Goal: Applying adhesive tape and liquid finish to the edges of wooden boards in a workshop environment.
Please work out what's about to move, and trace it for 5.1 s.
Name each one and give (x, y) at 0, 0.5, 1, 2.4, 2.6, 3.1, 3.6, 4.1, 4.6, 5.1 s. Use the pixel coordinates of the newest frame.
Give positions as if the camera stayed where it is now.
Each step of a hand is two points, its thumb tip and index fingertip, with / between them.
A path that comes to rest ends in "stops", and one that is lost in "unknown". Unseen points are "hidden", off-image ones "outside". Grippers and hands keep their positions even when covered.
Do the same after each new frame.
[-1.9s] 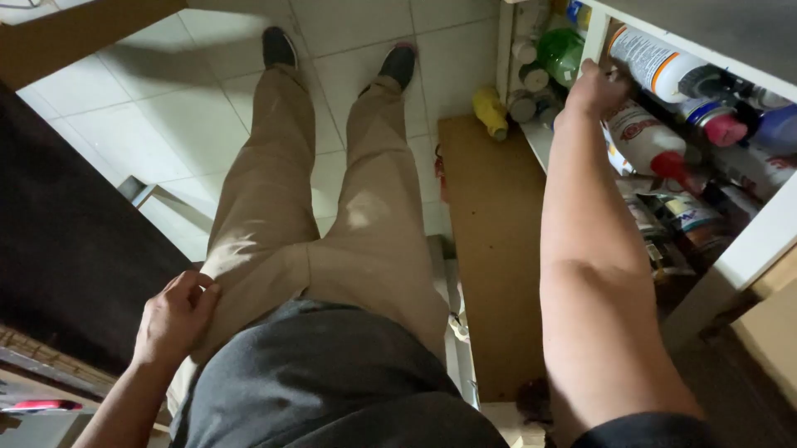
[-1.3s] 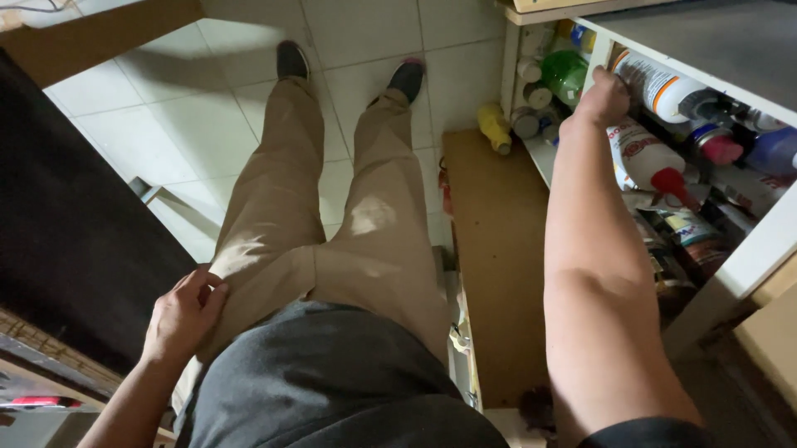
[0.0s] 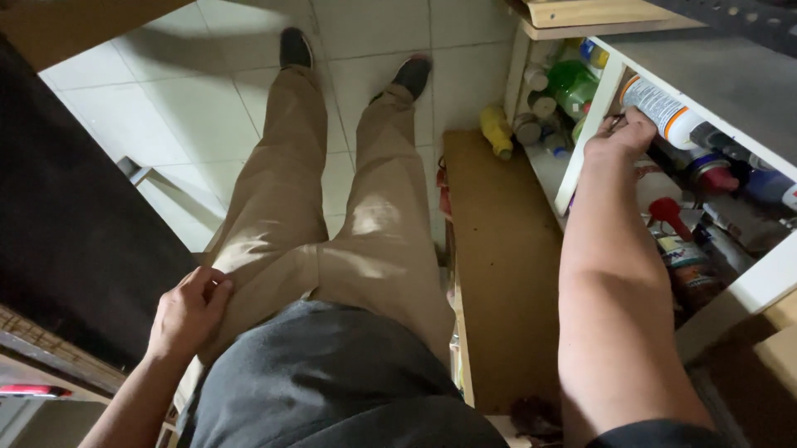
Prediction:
wooden-handled putty knife: hidden hidden hidden hidden hidden (351, 28) (351, 28) (351, 28) (350, 24) (388, 62)
small flat wooden stick: hidden hidden hidden (331, 195) (302, 221) (143, 269) (233, 172) (230, 132) (230, 136) (229, 140)
left hand: (231, 287)/(224, 280) (231, 283)/(225, 277) (236, 283)/(230, 277) (297, 218)/(308, 196) (264, 231)/(278, 220) (79, 299)/(82, 297) (206, 190)/(219, 182) (211, 122)/(208, 136) unknown
right hand: (635, 99)/(636, 109) (628, 93)/(642, 108) (634, 94)/(646, 105) (388, 274)/(380, 219) (352, 262)/(340, 220) (149, 274)/(177, 279) (293, 148)/(298, 157) (378, 63)/(375, 58) (368, 31)/(364, 18) (385, 76)/(382, 76)

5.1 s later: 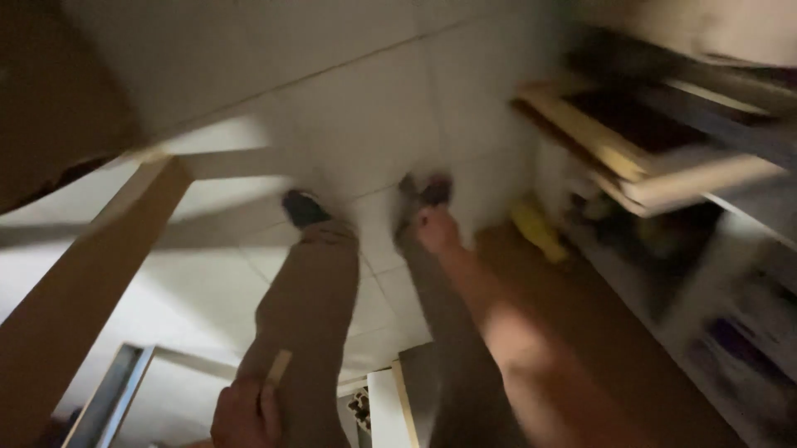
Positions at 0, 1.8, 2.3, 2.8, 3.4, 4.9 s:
wooden-handled putty knife: (417, 204) hidden hidden hidden outside outside
small flat wooden stick: (276, 371) outside outside outside outside outside
left hand: (268, 389)/(260, 390) outside outside outside outside outside

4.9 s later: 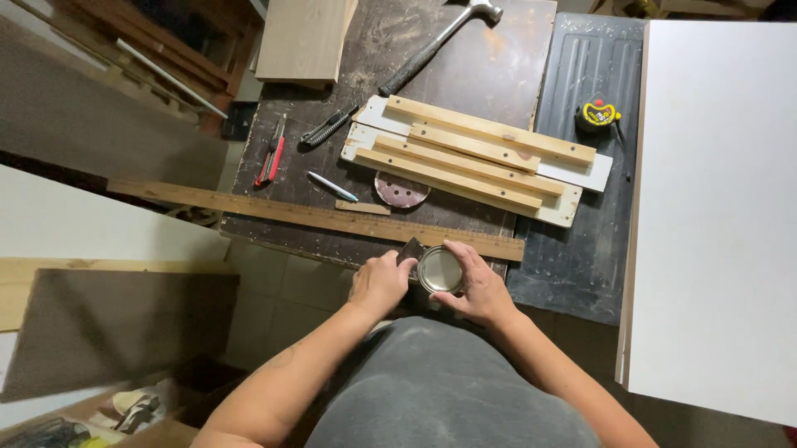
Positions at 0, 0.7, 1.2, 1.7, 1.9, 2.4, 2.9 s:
wooden-handled putty knife: (401, 264) (404, 263) (408, 258) (409, 260) (407, 260) (404, 269) (361, 252)
left hand: (412, 260)/(397, 270) (409, 271)/(403, 240) (414, 264)/(401, 252) (412, 267)/(397, 257) (414, 268)/(398, 257) (408, 279)/(392, 265) (365, 238)/(364, 233)
right hand: (434, 298)/(445, 242) (435, 298)/(447, 242) (434, 299)/(445, 242) (433, 299)/(445, 243) (433, 299)/(445, 243) (431, 297)/(449, 244) (416, 295)/(415, 263)

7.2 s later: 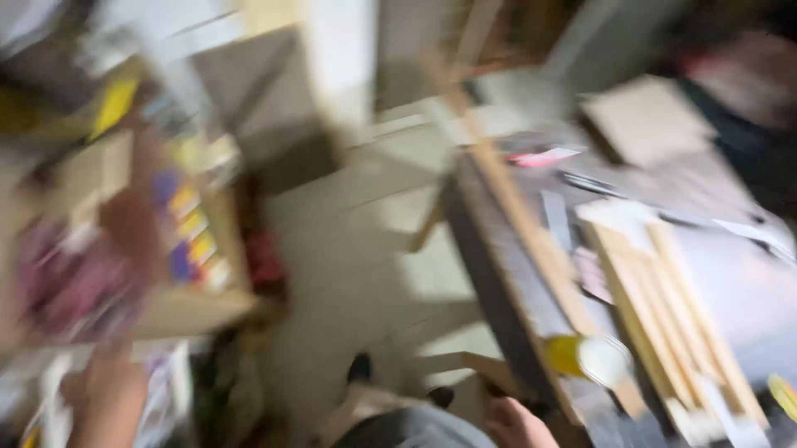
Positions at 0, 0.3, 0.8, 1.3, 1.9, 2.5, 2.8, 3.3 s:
right hand: (488, 427)/(492, 406) outside unknown

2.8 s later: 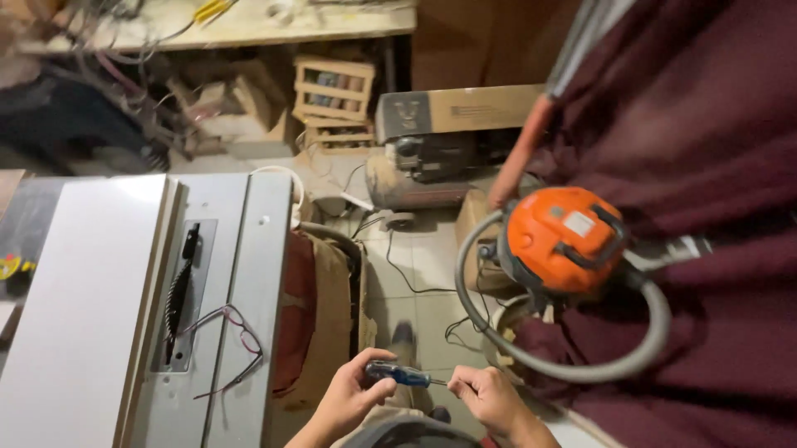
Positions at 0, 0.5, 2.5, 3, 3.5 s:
blue-handled screwdriver: (413, 377) (320, 179) (255, 4) outside outside
left hand: (395, 382)/(395, 365) (302, 185)/(303, 193) (253, 13)/(257, 23) (261, 8)/(263, 20) outside
right hand: (447, 379)/(462, 397) (460, 238)/(473, 248) outside unknown

